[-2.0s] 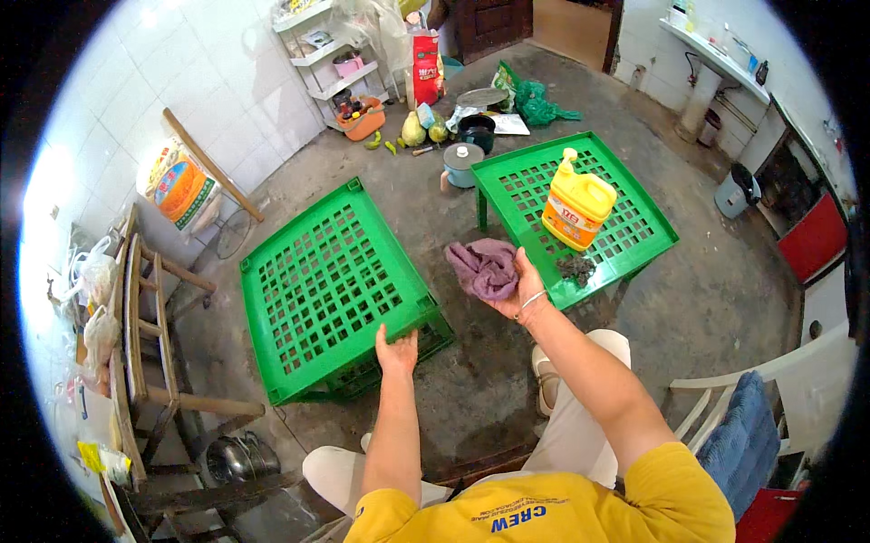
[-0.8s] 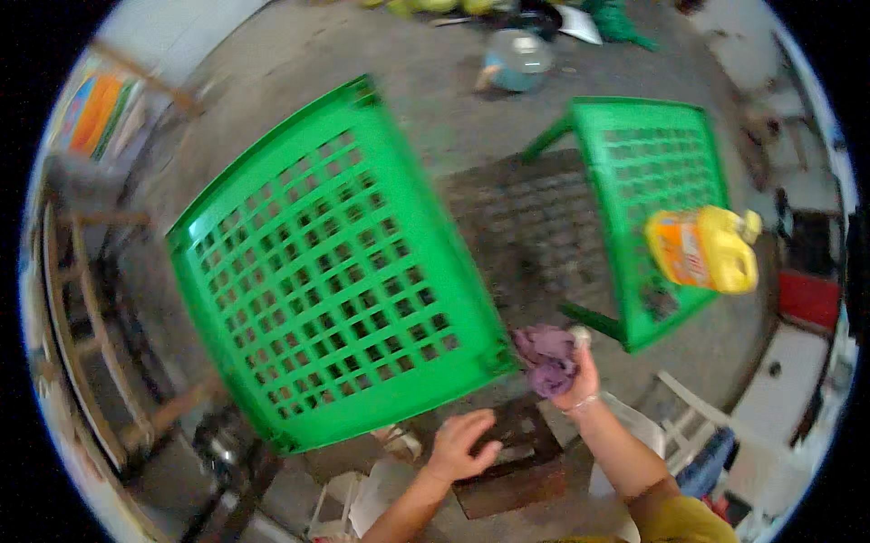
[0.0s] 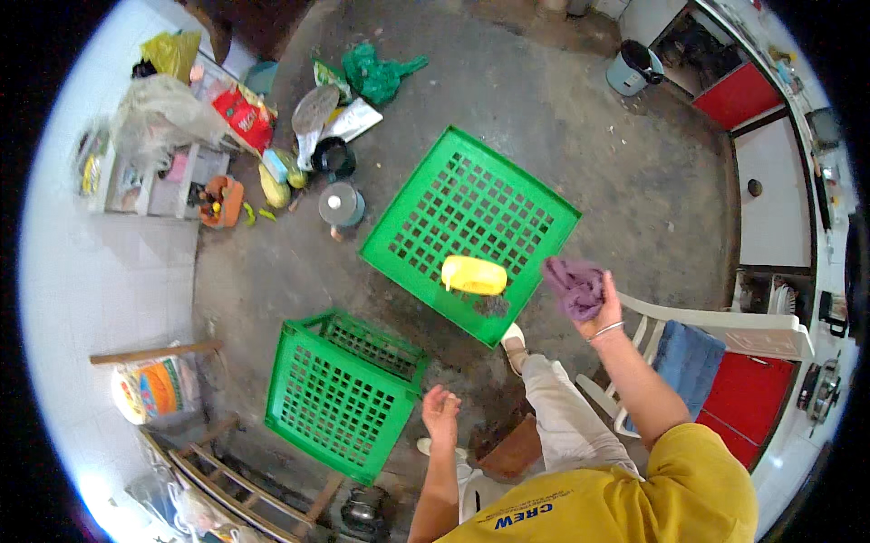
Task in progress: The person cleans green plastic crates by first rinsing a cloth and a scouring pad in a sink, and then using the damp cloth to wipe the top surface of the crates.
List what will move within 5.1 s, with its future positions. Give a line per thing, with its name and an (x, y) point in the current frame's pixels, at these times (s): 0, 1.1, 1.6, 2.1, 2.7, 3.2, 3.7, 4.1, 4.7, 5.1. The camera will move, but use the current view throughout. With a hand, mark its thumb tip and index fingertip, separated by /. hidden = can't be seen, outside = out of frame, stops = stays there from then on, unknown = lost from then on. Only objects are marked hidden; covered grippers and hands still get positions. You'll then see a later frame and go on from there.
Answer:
purple cloth: (575, 286) (666, 314) (715, 312) (738, 232) (730, 256) (784, 150) (784, 66) (764, 42) (738, 27) (724, 16)
yellow dish soap jug: (474, 276) (472, 273) (468, 273) (470, 277) (622, 66) outside outside outside outside outside
steel wool scouring pad: (491, 305) (482, 303) (467, 304) hidden hidden hidden hidden outside outside outside
left hand: (452, 397)/(441, 386) (474, 273)/(476, 291) (458, 271)/(451, 281) (462, 277)/(452, 283) (618, 65)/(608, 68) outside outside outside outside outside
right hand: (607, 268)/(574, 262) (696, 313)/(672, 292) (738, 308)/(717, 290) (756, 238)/(743, 218) (741, 268)/(735, 254) (795, 160)/(788, 149) (795, 77)/(785, 62) (774, 50)/(764, 37) (743, 28)/(735, 24) (724, 8)/(726, 14)

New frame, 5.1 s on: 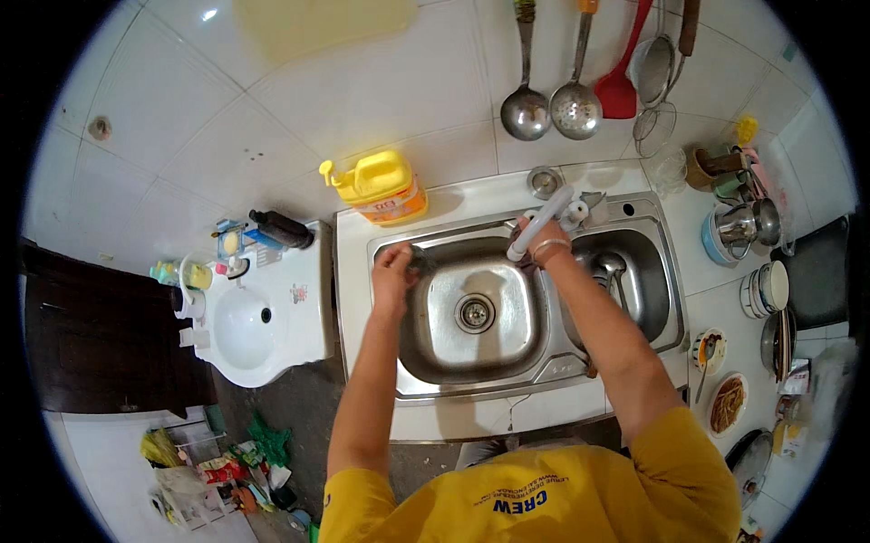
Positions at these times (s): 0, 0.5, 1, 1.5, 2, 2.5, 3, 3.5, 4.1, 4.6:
purple cloth: (523, 251) (507, 271) (496, 276) (495, 281) (504, 270) (496, 275) (488, 283) (497, 280) (500, 296) (503, 289)
steel wool scouring pad: (415, 265) (478, 280) (502, 273) (509, 277) (497, 270) (508, 269) (508, 270) (463, 298) (473, 288) (482, 278)
left hand: (407, 248)/(409, 245) (473, 284)/(471, 267) (506, 282)/(504, 275) (496, 272)/(506, 268) (472, 256)/(467, 247) (499, 270)/(492, 255) (507, 271)/(516, 266) (462, 300)/(456, 297) (484, 281)/(494, 275) (478, 276)/(490, 271)
right hand: (521, 223)/(539, 216) (508, 256)/(527, 231) (517, 264)/(511, 261) (516, 267)/(512, 256) (506, 285)/(499, 264) (514, 282)/(513, 261) (510, 257)/(512, 251) (502, 305)/(495, 280) (502, 283)/(507, 285) (508, 288)/(511, 279)

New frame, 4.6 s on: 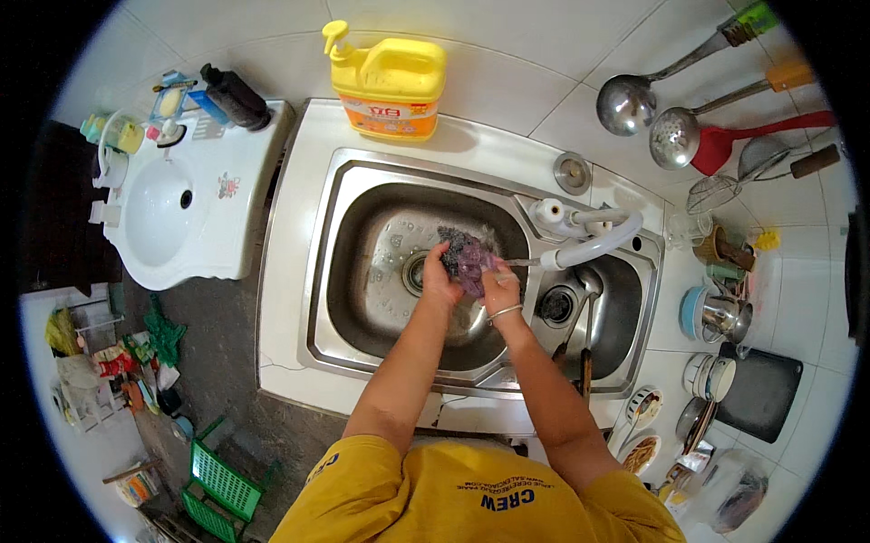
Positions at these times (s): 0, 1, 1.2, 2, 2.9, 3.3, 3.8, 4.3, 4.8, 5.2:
purple cloth: (472, 266) (462, 272) (460, 263) (468, 268) (459, 270) (465, 271) (463, 265) (475, 268) (429, 269) (466, 259)
steel wool scouring pad: (453, 244) (454, 250) (465, 239) (465, 243) (417, 243) (445, 243) (437, 237) (455, 244) (443, 243) (444, 238)
left hand: (448, 240)/(464, 239) (443, 251)/(462, 253) (448, 241)/(466, 244) (445, 241)/(462, 241) (404, 247)/(427, 240) (435, 246)/(461, 244) (424, 240)/(447, 233) (443, 247)/(468, 248) (430, 248)/(456, 242) (440, 247)/(467, 244)
right hand: (478, 268)/(484, 256) (459, 267)/(464, 259) (470, 244)/(478, 256) (477, 244)/(482, 255) (481, 254)/(473, 251) (483, 269)/(485, 263) (477, 271)/(471, 262) (468, 277)/(476, 262) (455, 252)/(460, 263) (477, 263)/(481, 255)

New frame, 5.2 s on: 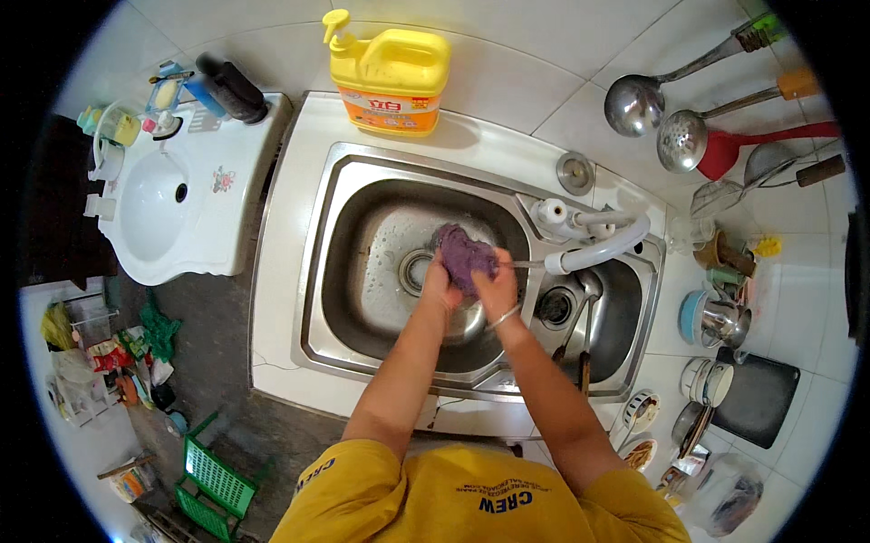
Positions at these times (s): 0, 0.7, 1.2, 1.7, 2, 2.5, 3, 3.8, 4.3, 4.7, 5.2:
purple cloth: (465, 258) (454, 262) (469, 260) (482, 285) (478, 278) (484, 280) (449, 264) (469, 282) (458, 271) (423, 228) (409, 319)
steel wool scouring pad: (443, 236) (441, 243) (460, 233) (471, 237) (465, 225) (485, 229) (492, 231) (482, 251) (481, 246) (498, 270) (472, 250)
left hand: (439, 245)/(467, 243) (447, 244)/(464, 241) (450, 237)/(470, 239) (469, 236)/(472, 246) (471, 236)/(454, 234) (483, 250)/(470, 238) (503, 250)/(483, 247) (462, 248)/(467, 253) (451, 286)/(452, 267) (441, 245)/(446, 225) (410, 313)/(409, 307)
right hand: (477, 262)/(480, 254) (462, 279)/(468, 266) (479, 276)/(485, 265) (482, 243)/(487, 254) (486, 271)/(491, 254) (497, 258)/(497, 243) (492, 275)/(489, 258) (477, 252)/(489, 232) (475, 263)/(494, 230) (488, 276)/(506, 249) (469, 266)/(481, 237)

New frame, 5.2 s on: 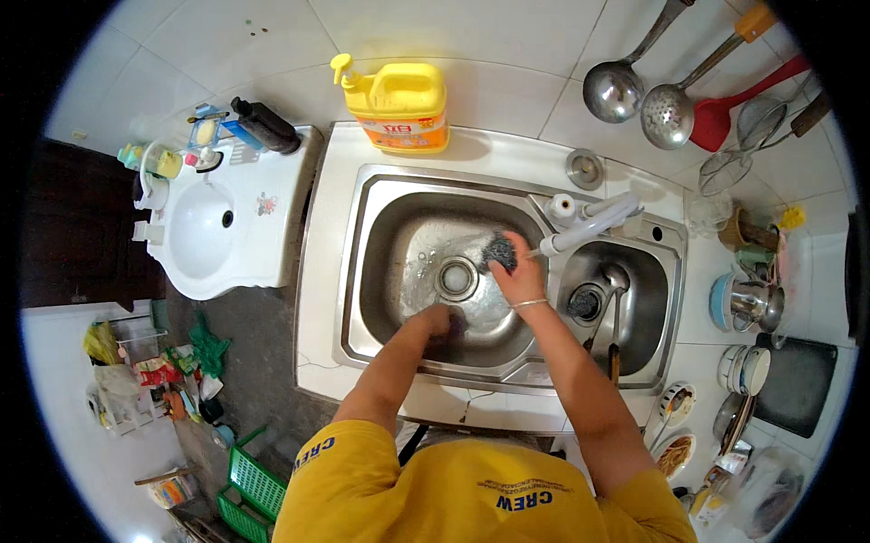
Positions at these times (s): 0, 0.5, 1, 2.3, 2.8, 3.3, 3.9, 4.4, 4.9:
purple cloth: (450, 323) (455, 298) (430, 305) (448, 306) (466, 323) (428, 291) (438, 318) (395, 281) (396, 295)
steel wool scouring pad: (500, 252) (487, 285) (476, 310) (532, 266) (509, 338) (532, 320) (532, 275) (420, 208) (435, 213)
left hand: (451, 319)/(451, 313) (454, 298)/(451, 285) (431, 308)/(424, 294) (517, 256)/(524, 260) (467, 315)/(465, 313) (436, 290)/(432, 284) (437, 314)/(433, 307) (384, 304)/(383, 288) (382, 313)/(382, 302)
right hand: (499, 267)/(508, 240) (526, 257)/(522, 243) (484, 311)/(481, 301) (537, 256)/(533, 249) (528, 345)/(529, 338) (536, 319)/(542, 318) (530, 283)/(533, 277) (435, 216)/(450, 210) (457, 211)/(460, 210)

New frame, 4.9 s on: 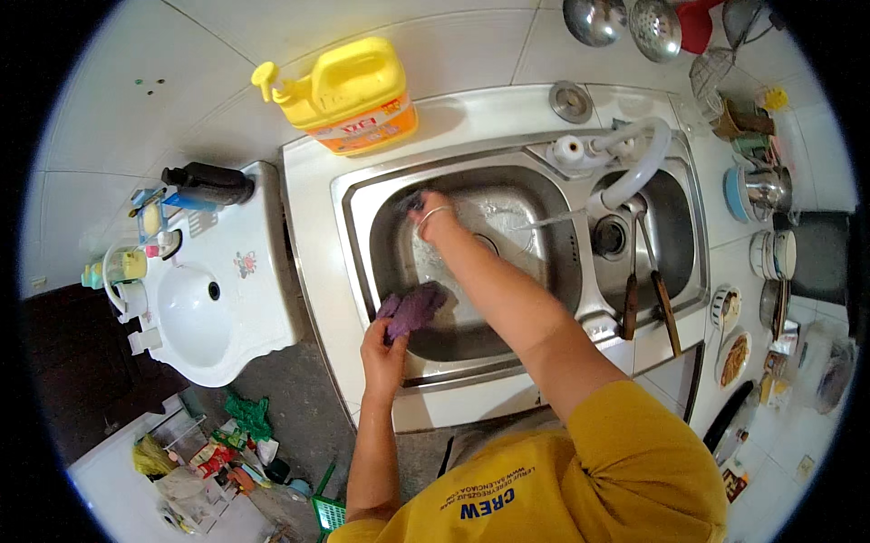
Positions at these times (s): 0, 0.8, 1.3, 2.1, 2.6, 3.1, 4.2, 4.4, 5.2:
purple cloth: (412, 308) (382, 317) (362, 293) (393, 268) (421, 273) (410, 285) (479, 286) stops
steel wool scouring pad: (412, 204) (379, 234) (382, 273) (387, 333) (446, 279) (511, 219) (518, 234) (511, 230) hidden
left hand: (407, 334)/(401, 322) (366, 346)/(360, 334) (343, 315)/(340, 304) (380, 274)/(379, 259) (409, 300)/(409, 292) (413, 310)/(407, 297) (489, 304)/(494, 278) (486, 265)/(477, 244) (485, 247)/(478, 237)
right hand: (434, 192)/(436, 190) (377, 241)/(386, 232) (396, 323)/(394, 311) (410, 343)/(411, 342) (515, 319)/(507, 315) (508, 222)/(513, 208) (525, 225)/(525, 218) (528, 225)/(526, 216) (551, 252)/(544, 240)

